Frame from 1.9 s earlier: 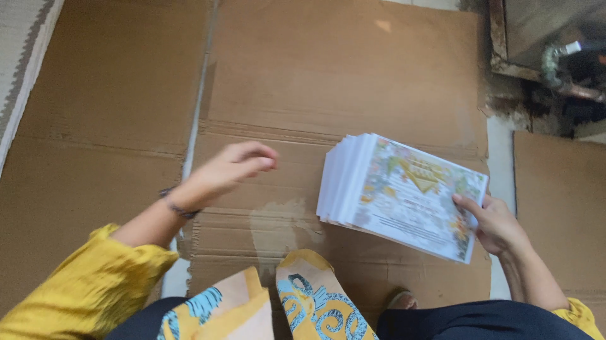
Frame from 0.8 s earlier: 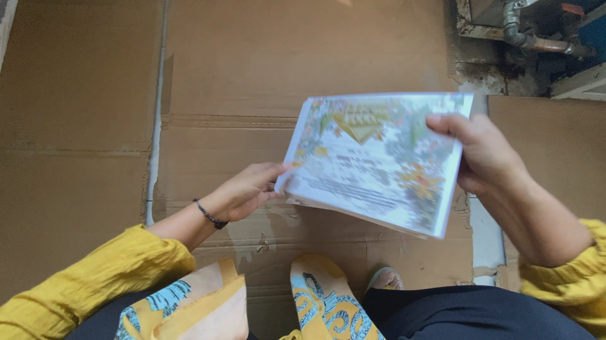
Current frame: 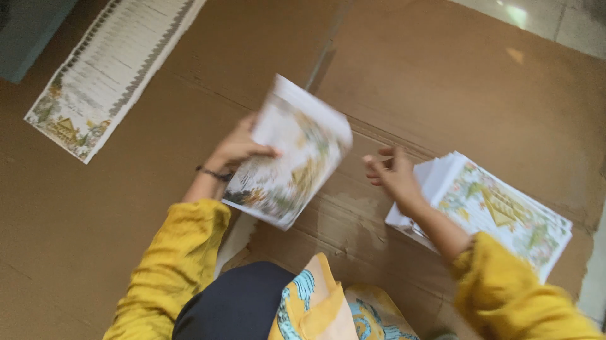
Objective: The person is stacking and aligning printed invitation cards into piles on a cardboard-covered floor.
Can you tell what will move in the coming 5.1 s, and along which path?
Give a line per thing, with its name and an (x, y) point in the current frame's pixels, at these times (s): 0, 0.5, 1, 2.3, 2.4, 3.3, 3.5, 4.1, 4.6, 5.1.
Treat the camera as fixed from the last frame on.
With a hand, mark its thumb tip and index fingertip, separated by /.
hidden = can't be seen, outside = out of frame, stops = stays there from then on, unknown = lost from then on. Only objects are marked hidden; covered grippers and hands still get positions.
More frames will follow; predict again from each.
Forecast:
fanned batch of invitation cards: (287, 156) (310, 150) (335, 144) (338, 147) (337, 146) (335, 148) stops
left hand: (286, 159)/(280, 125) (283, 124)/(284, 109) (292, 134)/(290, 113) (295, 133)/(292, 113) (293, 132)/(289, 110) (293, 135)/(294, 114) (293, 136)/(294, 115) (293, 133)/(291, 113) stops
right hand: (365, 155)/(381, 153) (343, 145)/(359, 140) (361, 139)/(370, 118) (360, 151)/(370, 129) (359, 151)/(369, 129) (357, 152)/(367, 131) (357, 153)/(368, 134) (348, 152)/(363, 133) (349, 157)/(364, 139) (344, 157)/(360, 140)

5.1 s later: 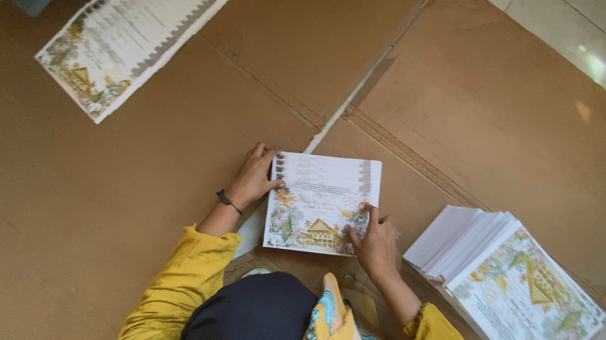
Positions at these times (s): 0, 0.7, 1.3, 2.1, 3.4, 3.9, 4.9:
right hand: (349, 227)/(367, 210) (351, 229)/(367, 210) (350, 230)/(367, 210) (351, 234)/(368, 214) (357, 239)/(371, 223) (353, 235)/(373, 215) (352, 236)/(371, 217)

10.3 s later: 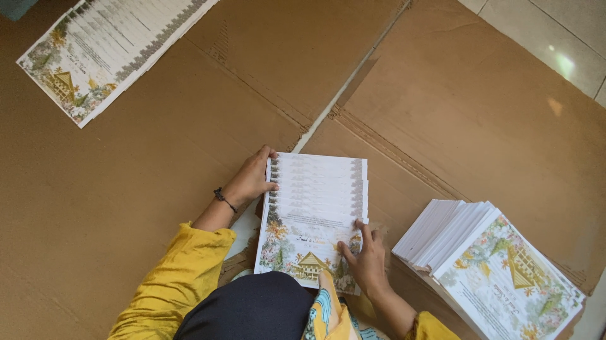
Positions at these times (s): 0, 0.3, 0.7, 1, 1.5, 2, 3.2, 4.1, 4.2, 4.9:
fanned batch of invitation cards: (312, 220) (313, 220) (312, 220) (312, 224) (314, 225) (313, 225) (306, 152) (318, 4) (316, 3) outside
left hand: (277, 189)/(274, 160) (278, 187)/(274, 154) (277, 184)/(274, 156) (276, 191)/(273, 162) (279, 186)/(276, 156) (279, 178)/(261, 142) (266, 148)/(260, 105) (239, 99)/(237, 89) stops
right hand: (341, 243)/(356, 223) (341, 244)/(356, 223) (343, 239)/(357, 219) (342, 246)/(355, 229) (343, 247)/(357, 220) (342, 247)/(353, 223) (342, 180)/(356, 153) (340, 32)/(349, 15) (340, 23)/(345, 9) (339, 18)/(344, 9)

